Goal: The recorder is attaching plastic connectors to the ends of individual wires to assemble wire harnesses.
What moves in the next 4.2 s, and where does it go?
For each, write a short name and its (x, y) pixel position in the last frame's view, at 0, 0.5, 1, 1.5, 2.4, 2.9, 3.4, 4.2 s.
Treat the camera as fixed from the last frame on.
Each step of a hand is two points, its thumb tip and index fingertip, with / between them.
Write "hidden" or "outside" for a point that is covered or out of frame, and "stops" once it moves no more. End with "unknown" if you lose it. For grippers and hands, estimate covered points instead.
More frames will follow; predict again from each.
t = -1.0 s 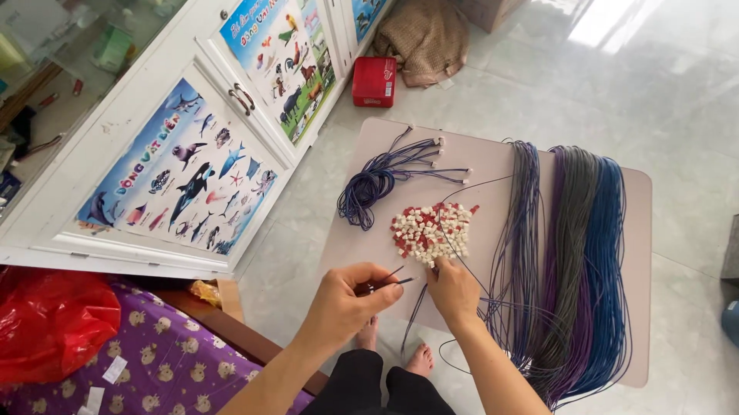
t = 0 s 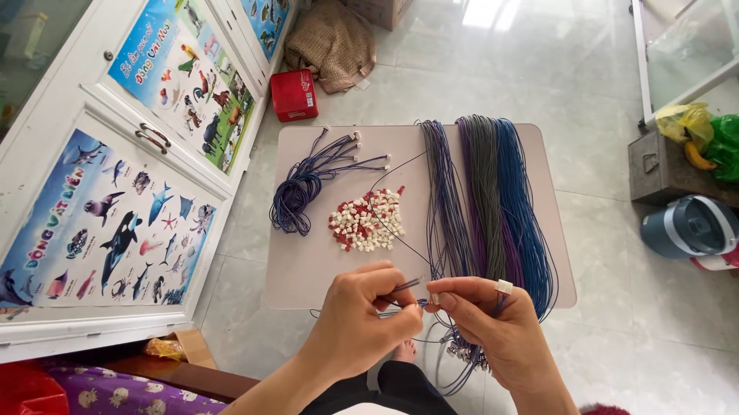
blue and purple wire harness: (413, 303) (413, 305) (422, 304) (422, 306) (424, 297) (420, 308) (419, 306) (440, 344)
small white plastic connector: (434, 299) (431, 299) (439, 299) (440, 299) (443, 296) (433, 304) (427, 304) (396, 328)
left hand: (410, 309)/(400, 310) (411, 297)/(405, 310) (413, 302)/(407, 306) (415, 308)/(404, 312) (407, 306)/(421, 291) (408, 320)/(405, 315) (414, 330)/(403, 317) (389, 329)/(383, 325)
right hand: (450, 297)/(435, 287) (442, 298)/(432, 288) (454, 296)/(439, 287) (459, 296)/(443, 285) (459, 292)/(446, 283) (446, 302)/(435, 291) (438, 303)/(430, 290) (412, 330)/(402, 326)

